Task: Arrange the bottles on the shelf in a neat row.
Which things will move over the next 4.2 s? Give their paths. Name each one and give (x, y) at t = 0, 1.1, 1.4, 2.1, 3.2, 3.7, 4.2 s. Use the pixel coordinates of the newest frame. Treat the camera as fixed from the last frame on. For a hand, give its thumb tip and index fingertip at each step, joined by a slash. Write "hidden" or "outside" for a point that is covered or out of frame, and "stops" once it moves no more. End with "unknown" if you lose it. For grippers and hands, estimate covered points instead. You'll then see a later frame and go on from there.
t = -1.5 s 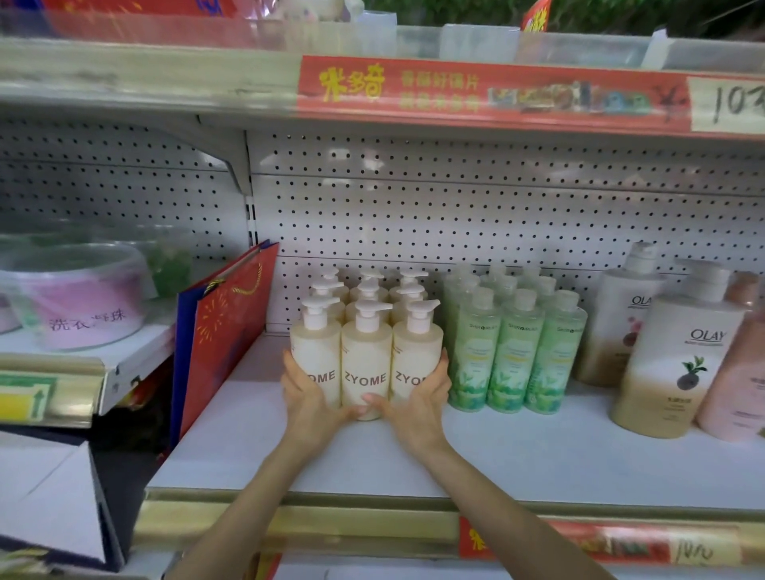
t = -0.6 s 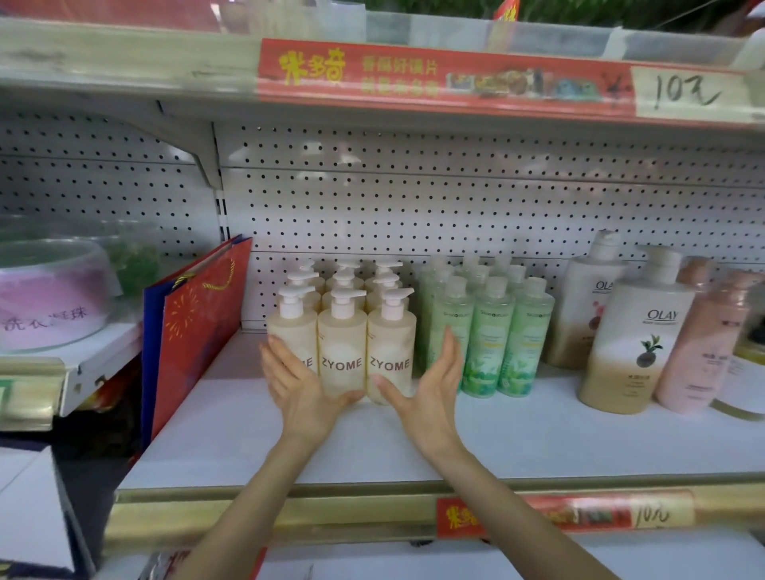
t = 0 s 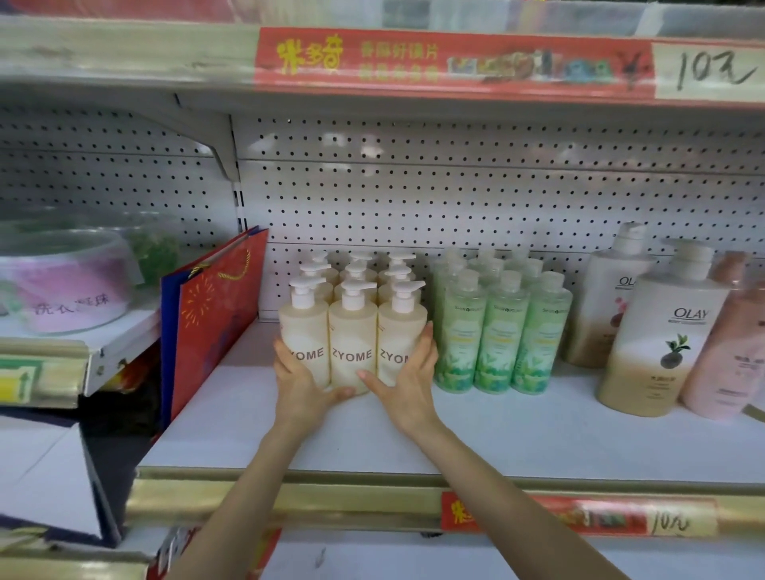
Olay pump bottle with green plant picture: (662, 337) (662, 337) (662, 337) (662, 337) (621, 328) stops
Olay pump bottle with pink flower picture: (607, 301) (607, 301) (607, 301) (607, 301) (631, 273) stops
left hand: (360, 390)/(276, 337) (409, 357)/(333, 306) (479, 348)/(438, 295) (685, 315)/(635, 250) (626, 303)/(601, 269) (631, 290)/(611, 264) (632, 289)/(608, 269)
right hand: (352, 371)/(428, 321) (407, 363)/(471, 318) (505, 342)/(574, 324) (700, 243)/(709, 224) (674, 208)/(648, 226) (634, 217)/(624, 224) (620, 224)/(613, 236)

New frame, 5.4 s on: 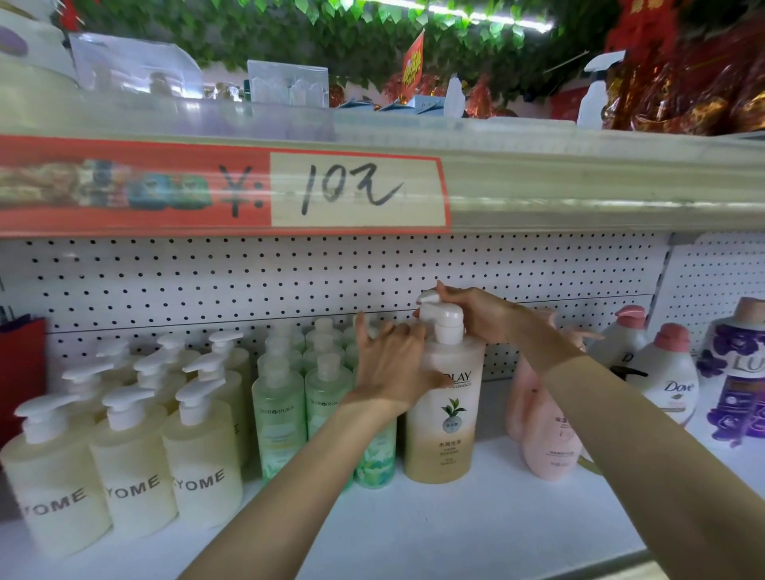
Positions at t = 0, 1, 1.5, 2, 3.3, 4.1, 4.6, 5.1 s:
Olay pump bottle with pink flower picture: (427, 323) (403, 329) stops
pink pump bottle: (553, 419) (553, 419) (553, 419) (553, 419) (571, 410) (550, 408) (523, 400) (526, 400)
pink pump bottle: (524, 385) (524, 385) (524, 385) (524, 385) (524, 385) (579, 376) (551, 371) (549, 370)
left hand: (455, 371)/(422, 325) (415, 382)/(387, 329) outside/(258, 465) outside/(188, 566) (586, 365)/(563, 335) (554, 369)/(545, 311) (528, 363)/(522, 309) (536, 361)/(522, 319)
right hand: (428, 286)/(414, 304) (472, 323)/(470, 296) (526, 557)/(521, 436) outside/(622, 508) (584, 302)/(562, 299) (528, 312)/(521, 321) (506, 297)/(499, 317) (509, 298)/(498, 315)

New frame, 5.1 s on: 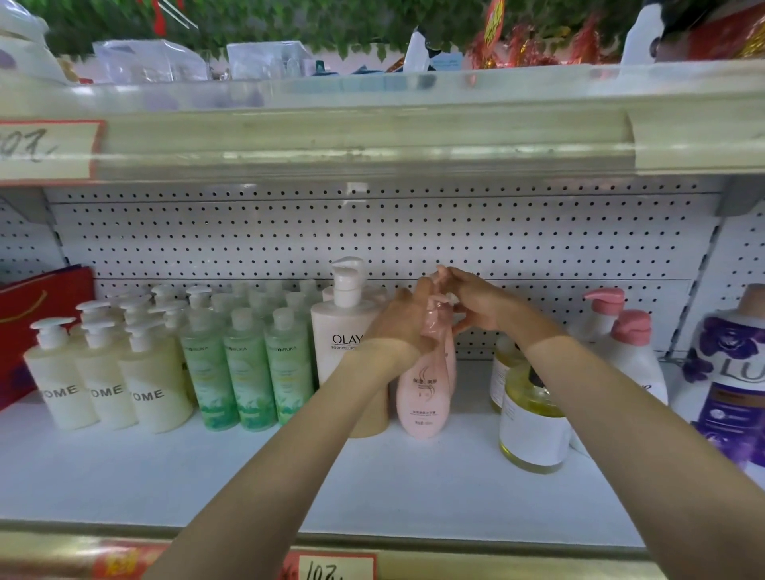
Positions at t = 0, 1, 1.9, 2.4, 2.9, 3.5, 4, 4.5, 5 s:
pink pump bottle: (446, 344) (429, 339) (428, 336) (419, 291) stops
yellow bottle with black pump: (535, 420) (535, 420) (535, 420) (535, 420) (538, 418) (538, 418) (520, 413) (492, 401) (489, 400)
right hand: (436, 269)/(423, 286) (429, 328)/(415, 314) (421, 321)/(412, 315) (479, 280)/(469, 285) (524, 411)/(523, 349) (539, 418)/(523, 362) (507, 412)/(512, 363) (473, 399)/(487, 353) (482, 298)/(498, 302)

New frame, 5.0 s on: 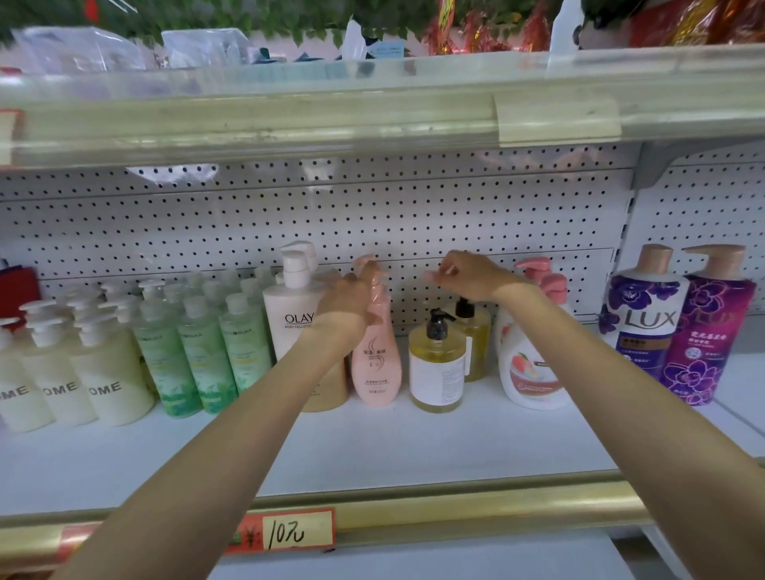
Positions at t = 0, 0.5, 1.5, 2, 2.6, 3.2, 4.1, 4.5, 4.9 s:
yellow bottle with black pump: (470, 341) (466, 337) (422, 324) (421, 317) stops
white Dove bottle with pink pump: (540, 349) (540, 349) (540, 349) (540, 349) (540, 349) (540, 349) (515, 343) (496, 344) (500, 344)
white Dove bottle with pink pump: (519, 311) (519, 311) (519, 311) (519, 311) (519, 311) (519, 311) (519, 311) (519, 311) (539, 318)
right hand: (422, 272)/(440, 276) (458, 305)/(468, 306) (420, 294)/(426, 294) (418, 385)/(451, 330) (420, 391)/(451, 335) (489, 313)/(503, 307) (483, 350)/(542, 303) (475, 335)/(524, 309) (535, 262)/(533, 256)

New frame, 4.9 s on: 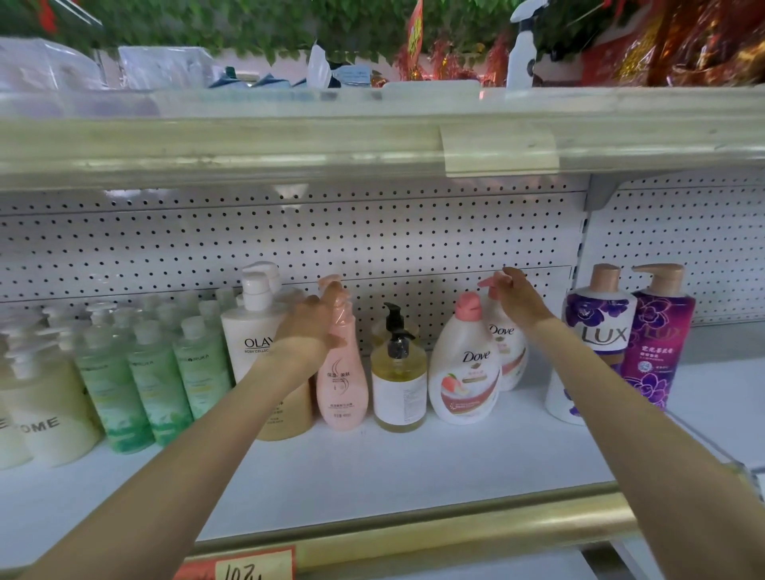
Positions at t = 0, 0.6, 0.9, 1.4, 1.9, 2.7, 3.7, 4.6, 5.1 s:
white Dove bottle with pink pump: (503, 335) (464, 323) (446, 326) (444, 319) stops
white Lux bottle with purple flowers: (594, 341) (594, 341) (594, 341) (594, 341) (594, 341) (594, 341) (580, 344) (531, 339) (530, 339)
right hand: (497, 281)/(495, 275) (469, 280)/(465, 280) (450, 280)/(446, 283) (503, 271)/(479, 275) (440, 390)/(494, 335) (541, 301)/(600, 274) (550, 330)/(602, 285) (504, 325)/(547, 282) (607, 307)/(682, 267)

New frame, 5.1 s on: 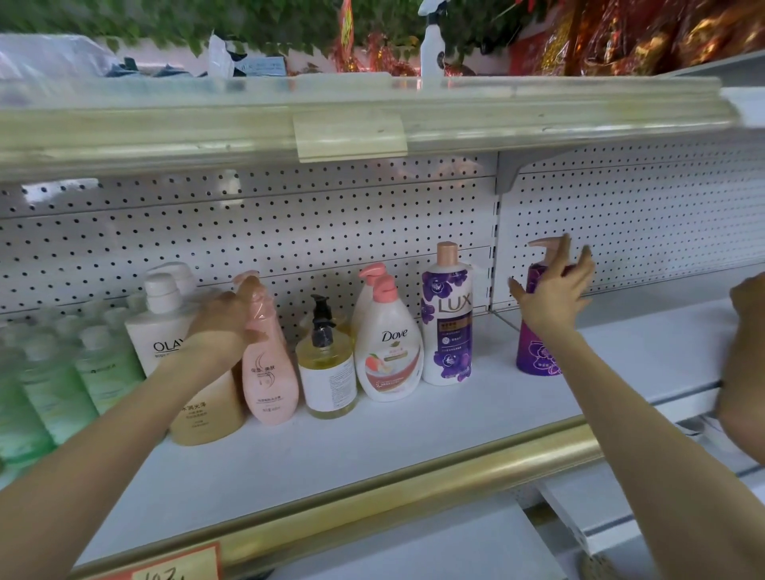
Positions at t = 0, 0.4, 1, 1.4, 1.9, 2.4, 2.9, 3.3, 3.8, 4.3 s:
magenta Lux pump bottle: (544, 313) (547, 310) (509, 308) (493, 308) stops
left hand: (261, 333)/(256, 283) (260, 334)/(254, 283) (260, 332)/(255, 283) (266, 331)/(263, 283) (258, 334)/(255, 278) (258, 332)/(253, 277) (255, 317)/(250, 285) (259, 333)/(247, 280) (272, 399)/(215, 337) (223, 422)/(162, 387)
right hand: (509, 280)/(565, 239) (522, 304)/(578, 266) (489, 307)/(526, 284) (475, 304)/(511, 281) (436, 353)/(509, 315) (425, 354)/(497, 321) (308, 384)/(387, 324) (308, 382)/(385, 324) (333, 378)/(416, 336) (202, 401)/(259, 333)

